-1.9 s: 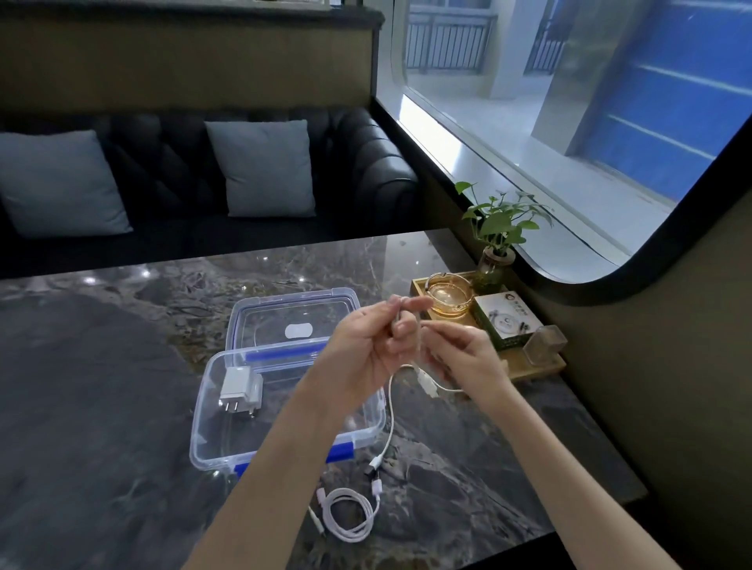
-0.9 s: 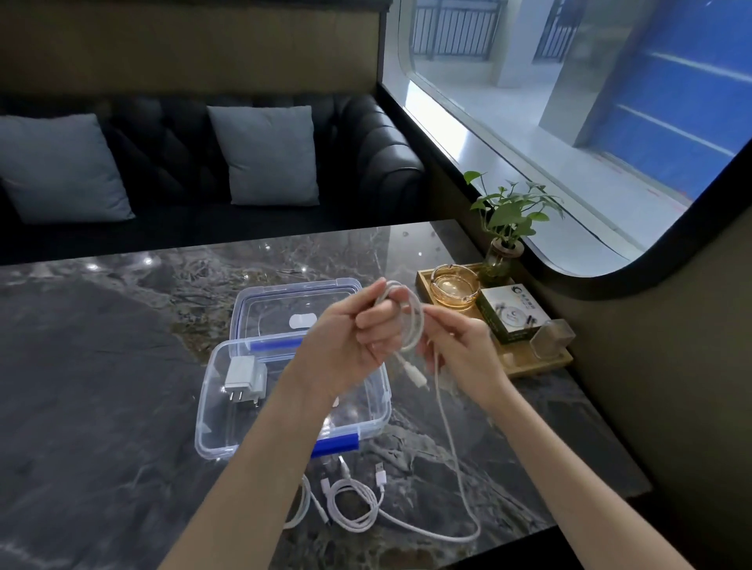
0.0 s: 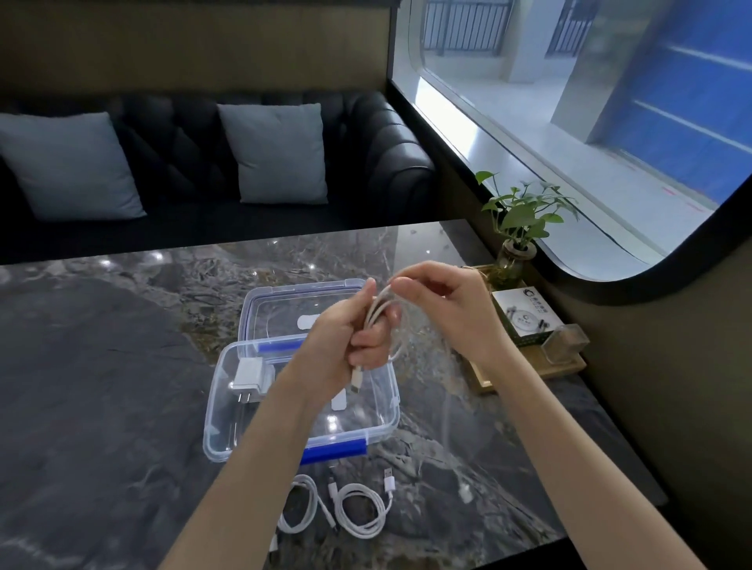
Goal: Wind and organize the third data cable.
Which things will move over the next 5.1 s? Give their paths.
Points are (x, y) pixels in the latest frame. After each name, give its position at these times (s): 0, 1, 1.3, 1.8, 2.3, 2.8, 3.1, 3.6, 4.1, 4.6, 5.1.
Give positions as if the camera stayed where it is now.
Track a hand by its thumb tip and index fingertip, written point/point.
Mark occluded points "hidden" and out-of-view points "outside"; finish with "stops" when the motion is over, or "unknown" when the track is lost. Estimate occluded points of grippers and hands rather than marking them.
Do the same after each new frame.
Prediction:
white data cable: (382, 317) (349, 327) (383, 339) (357, 301) (342, 338) (367, 350) (374, 370) (397, 354) (390, 346) (373, 348) (379, 359)
left hand: (374, 285)/(397, 325) (341, 292)/(359, 299) (383, 317)/(403, 347) (336, 272)/(358, 275) (313, 290)/(337, 297) (366, 314)/(387, 362) (373, 318)/(385, 363) (375, 356)/(376, 357) (377, 337)/(390, 355) (358, 335)/(376, 336) (362, 339)/(377, 358)
right hand: (394, 282)/(388, 278) (359, 361)/(372, 379) (391, 310)/(394, 312) (391, 333)/(383, 355) (355, 356)/(360, 361) (370, 336)/(365, 308) (379, 333)/(381, 356) (400, 317)/(410, 354) (399, 310)/(402, 346) (390, 316)/(387, 355) (389, 325)/(381, 343)

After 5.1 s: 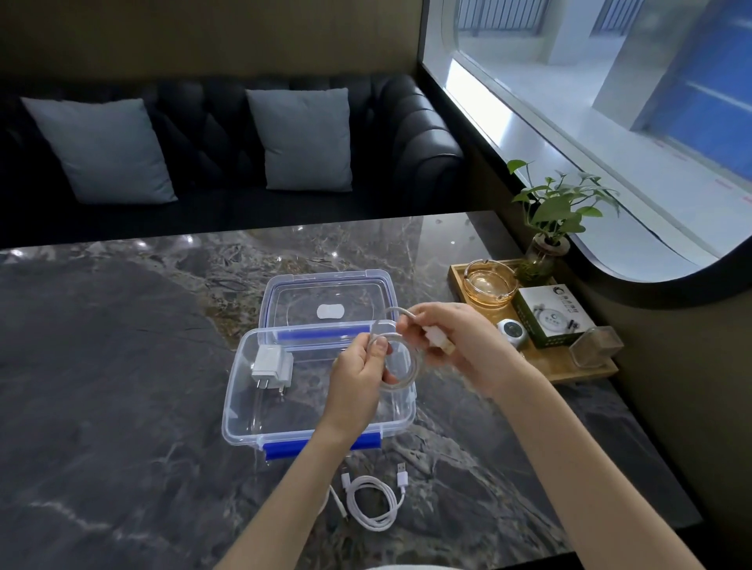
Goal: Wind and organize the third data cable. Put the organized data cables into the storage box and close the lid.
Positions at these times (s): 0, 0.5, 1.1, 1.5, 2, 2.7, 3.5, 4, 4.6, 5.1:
white data cable: (396, 355) (385, 347) (391, 350) (399, 349) (385, 346) (379, 367) (324, 366) (317, 368) (312, 372) (312, 372)
left hand: (380, 334)/(395, 353) (371, 330)/(388, 347) (376, 329)/(391, 347) (383, 328)/(408, 341) (363, 325)/(379, 343) (363, 350)/(377, 369) (310, 366)/(308, 365) (311, 371)/(310, 370) (294, 378)/(300, 384) (315, 422)/(319, 418)
right hand: (408, 320)/(399, 339) (390, 341)/(386, 326) (397, 341)/(390, 313) (420, 318)/(390, 336) (415, 348)/(422, 357) (400, 370)/(394, 370) (340, 358)/(339, 366) (337, 359)/(334, 364) (338, 355)/(331, 357) (371, 412)/(374, 414)

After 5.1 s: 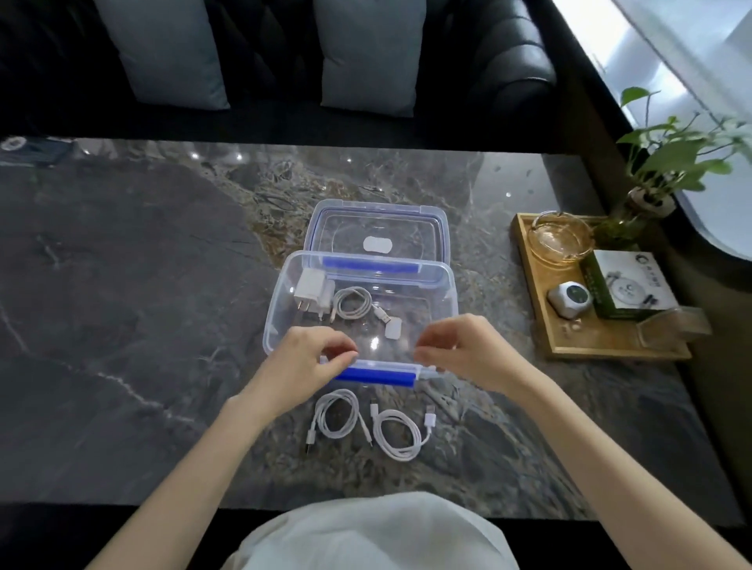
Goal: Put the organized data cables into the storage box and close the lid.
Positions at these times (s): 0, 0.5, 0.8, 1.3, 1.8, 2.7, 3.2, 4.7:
white data cable: (337, 414) (339, 412) (338, 413) (346, 413) (361, 316) (365, 337) (372, 347) (372, 347)
white data cable: (397, 435) (397, 434) (398, 435) (428, 417) (413, 299) (402, 318) (414, 324) (414, 324)
left hand: (355, 352)/(358, 349) (331, 398)/(318, 391) (328, 398)/(323, 391) (335, 405)/(332, 400) (349, 321)/(341, 316) (358, 328)/(351, 328) (341, 240)/(343, 249) (267, 204)/(291, 212)
right hand: (413, 353)/(415, 356) (408, 439)/(429, 461) (411, 439)/(423, 449) (443, 420)/(455, 426) (427, 301)/(438, 312) (424, 305)/(419, 304) (445, 238)/(443, 250) (482, 201)/(462, 197)

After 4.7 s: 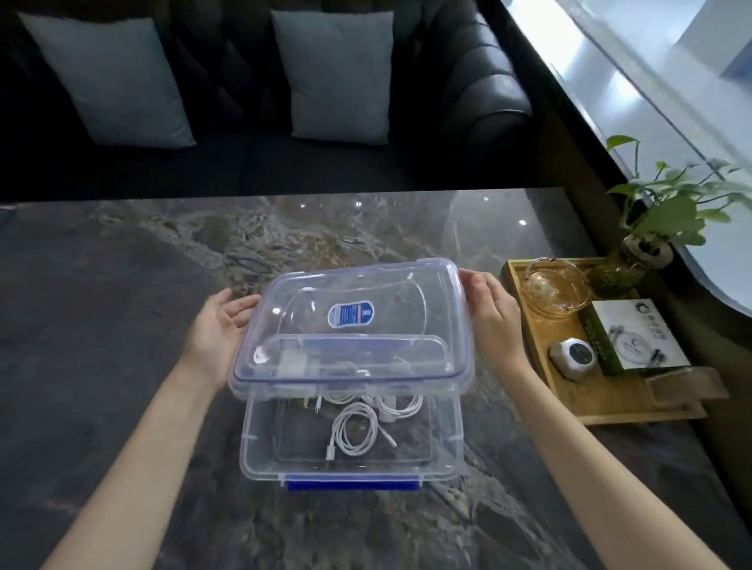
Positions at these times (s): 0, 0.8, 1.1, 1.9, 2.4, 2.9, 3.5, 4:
clear plastic lid: (353, 323) (355, 403) (372, 416) (375, 416) (375, 417) (373, 416) (373, 426) (372, 446)
clear storage box with blue latches: (353, 411) (353, 411) (372, 432) (375, 428) (376, 432) (373, 434) (373, 446) (373, 466)
left hand: (234, 292)/(263, 300) (268, 385)/(258, 357) (279, 404)/(270, 370) (280, 403)/(267, 371) (277, 403)/(264, 378) (279, 404)/(267, 377) (280, 405)/(266, 377) (290, 388)/(275, 360)
right hand: (475, 276)/(453, 271) (444, 377)/(448, 352) (456, 382)/(461, 353) (374, 359)/(377, 325) (372, 351)/(370, 333) (390, 529)/(384, 463) (394, 508)/(383, 470) (412, 458)/(403, 415)

